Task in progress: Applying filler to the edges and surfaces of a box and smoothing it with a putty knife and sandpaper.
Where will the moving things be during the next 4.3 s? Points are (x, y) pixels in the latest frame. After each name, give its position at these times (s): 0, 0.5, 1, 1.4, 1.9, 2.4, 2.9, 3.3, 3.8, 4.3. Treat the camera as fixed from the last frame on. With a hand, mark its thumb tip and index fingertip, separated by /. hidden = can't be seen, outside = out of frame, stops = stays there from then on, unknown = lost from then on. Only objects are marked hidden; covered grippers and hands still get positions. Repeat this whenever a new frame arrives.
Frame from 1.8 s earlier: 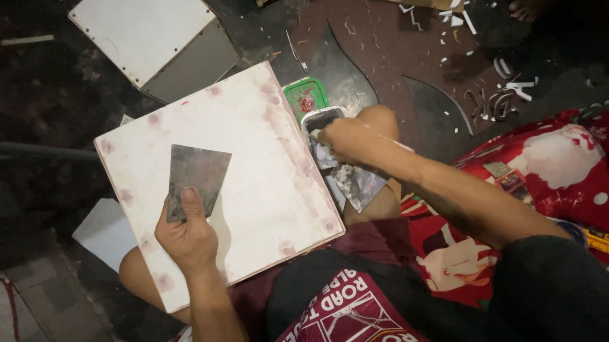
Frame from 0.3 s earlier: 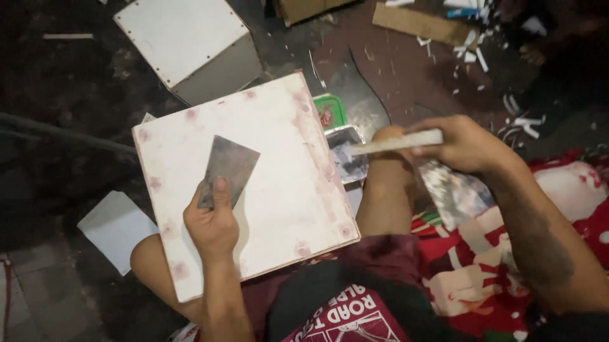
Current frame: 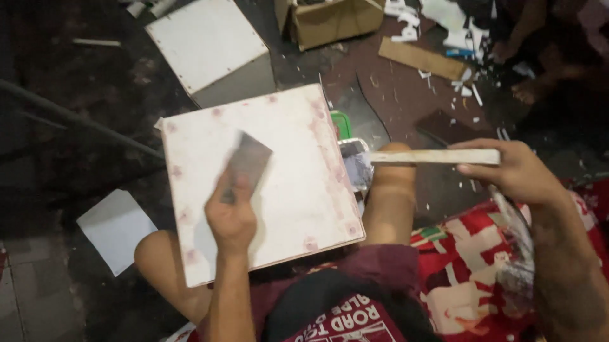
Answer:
small gray metal scraper: (247, 165) (294, 207) (298, 207) (286, 210) (287, 202) (268, 200) (248, 200) (240, 203) (253, 225) (236, 250)
large stained metal scraper: (514, 237) (560, 254) (546, 263) (534, 270) (503, 235) (502, 245) (512, 235) (509, 242) (525, 242) (519, 272)
wooden stick: (433, 157) (441, 159) (423, 161) (425, 169) (426, 150) (425, 162) (436, 158) (430, 160) (451, 158) (429, 181)
left hand: (246, 180)/(239, 159) (300, 207)/(311, 179) (302, 222)/(309, 187) (288, 227)/(293, 194) (295, 238)/(303, 207) (277, 232)/(273, 207) (264, 258)/(279, 212) (263, 246)/(278, 210) (243, 266)/(260, 234) (220, 265)/(225, 228)
right hand: (464, 173)/(453, 155) (487, 180)/(473, 149) (465, 186)/(457, 151) (467, 207)/(455, 160) (479, 182)/(472, 147) (478, 183)/(466, 155) (491, 172)/(470, 152) (488, 178)/(461, 157) (501, 175)/(474, 155) (479, 220)/(470, 177)

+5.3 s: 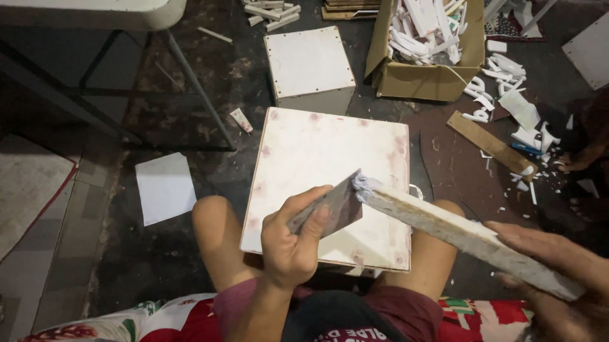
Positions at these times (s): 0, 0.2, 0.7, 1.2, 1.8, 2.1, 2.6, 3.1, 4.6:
small gray metal scraper: (333, 207) (329, 204) (330, 202) (335, 191) (314, 185) (323, 210) (334, 216) (329, 216) (332, 190)
large stained metal scraper: (542, 325) (535, 322) (515, 316) (496, 310) (555, 319) (548, 307) (569, 319) (550, 323) (432, 311)
wooden stick: (466, 237) (457, 236) (468, 231) (449, 220) (474, 218) (477, 215) (465, 231) (466, 234) (429, 219)
left hand: (326, 213)/(328, 191) (318, 216)/(318, 192) (327, 216)/(328, 196) (333, 200)/(335, 178) (303, 201)/(299, 176) (302, 203)/(303, 179) (325, 208)/(327, 189) (323, 212)/(322, 194) (300, 195)/(298, 172)
right hand: (505, 287)/(503, 240) (495, 285)/(493, 240) (502, 276)/(500, 229) (489, 273)/(480, 228) (522, 250)/(508, 221) (524, 246)/(512, 215) (508, 258)/(505, 225) (510, 268)/(498, 232) (436, 265)/(461, 240)

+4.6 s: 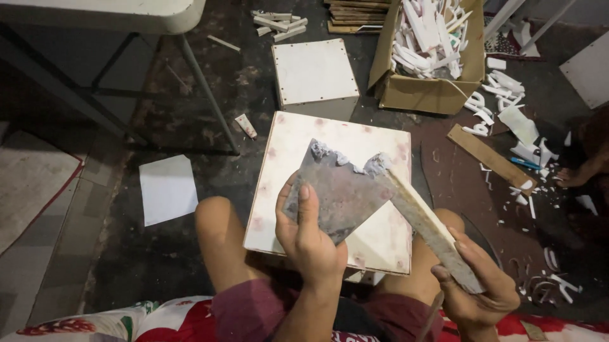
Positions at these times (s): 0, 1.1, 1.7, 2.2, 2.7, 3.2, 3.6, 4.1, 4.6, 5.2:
small gray metal scraper: (335, 192) (317, 204) (315, 204) (301, 195) (273, 198) (279, 198) (278, 208) (272, 206) (299, 201) (321, 201)
large stained metal scraper: (431, 315) (469, 318) (468, 316) (486, 319) (527, 318) (490, 286) (436, 260) (477, 324) (492, 259) (387, 219)
wooden stick: (428, 224) (442, 228) (439, 231) (451, 244) (487, 199) (455, 218) (418, 219) stops
left hand: (304, 196)/(303, 174) (290, 205)/(286, 181) (288, 207)/(282, 184) (278, 208)/(277, 192) (255, 208)/(244, 188) (264, 203)/(257, 185) (262, 210)/(254, 195) (253, 215)/(244, 201) (276, 206)/(277, 186) (303, 206)/(299, 181)
right hand: (436, 269)/(460, 245) (462, 273)/(482, 244) (464, 271)/(476, 244) (480, 280)/(492, 252) (506, 227)/(519, 200) (472, 221)/(483, 215) (418, 218)/(432, 214) (477, 285)/(476, 302) (525, 264)/(501, 260) (401, 219)/(393, 208)

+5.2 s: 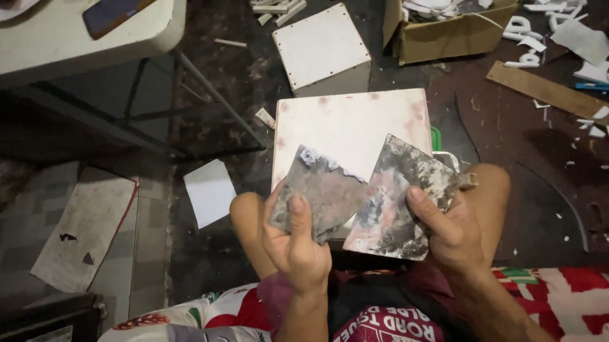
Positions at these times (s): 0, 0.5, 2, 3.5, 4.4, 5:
small gray metal scraper: (318, 196) (330, 205) (354, 176) (327, 212) (321, 168) (332, 173)
large stained metal scraper: (402, 199) (409, 199) (438, 185) (397, 192) (379, 165) (379, 172)
left hand: (299, 205)/(294, 180) (315, 224)/(301, 197) (345, 203)/(357, 172) (331, 222)/(343, 196) (331, 204)/(344, 168) (346, 211)/(360, 178)
right hand: (417, 196)/(408, 186) (427, 194)/(415, 177) (458, 186)/(450, 162) (415, 192)/(409, 177) (394, 172)/(381, 161) (384, 182)/(376, 185)

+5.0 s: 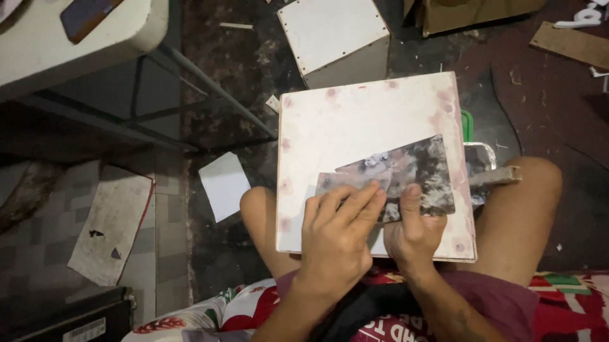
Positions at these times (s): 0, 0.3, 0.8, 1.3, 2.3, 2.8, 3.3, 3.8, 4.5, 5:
small gray metal scraper: (347, 184) (336, 179) (351, 186) (340, 181) (367, 187) (366, 206) (326, 201) (342, 224) (309, 225) (348, 246)
large stained metal scraper: (403, 179) (402, 184) (403, 182) (397, 188) (416, 192) (432, 208) (478, 203) (422, 208) (488, 218) (384, 267)
left hand: (364, 227)/(380, 191) (347, 213)/(363, 176) (359, 225)/(381, 189) (350, 219)/(367, 180) (350, 230)/(375, 205) (342, 248)/(374, 215) (316, 237)/(330, 207) (331, 251)/(333, 213) (297, 233)/(281, 211) (332, 198)/(351, 211)
right hand: (410, 190)/(400, 192) (408, 194)/(405, 180) (406, 194)/(407, 181) (398, 199)/(395, 188) (419, 198)/(419, 169) (436, 214)/(446, 178) (496, 206)/(510, 164) (431, 208)/(429, 175) (504, 217)/(515, 151) (388, 250)/(363, 234)

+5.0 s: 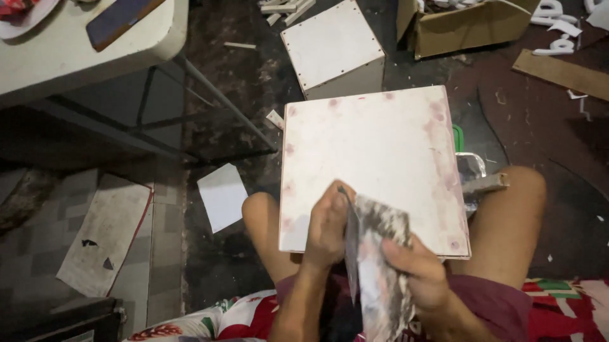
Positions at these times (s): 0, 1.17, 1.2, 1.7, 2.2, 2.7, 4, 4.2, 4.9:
small gray metal scraper: (351, 242) (301, 270) (316, 272) (349, 239) (372, 230) (340, 212) (363, 209) (360, 215) (338, 209)
large stained metal scraper: (383, 266) (424, 208) (423, 208) (424, 214) (419, 219) (444, 222) (430, 218) (433, 223) (441, 224)
left hand: (336, 197)/(354, 211) (282, 277)/(267, 246) (294, 274)/(280, 240) (330, 237)/(325, 207) (362, 269)/(378, 253) (329, 250)/(358, 217) (350, 251)/(375, 216) (350, 247)/(359, 220) (337, 242)/(355, 210)
right hand: (388, 250)/(364, 236) (444, 217)/(440, 174) (445, 216)/(432, 176) (418, 227)/(415, 204) (438, 209)/(417, 189) (457, 227)/(456, 197) (434, 228)/(427, 217) (449, 225)/(435, 207) (449, 229)/(441, 218)

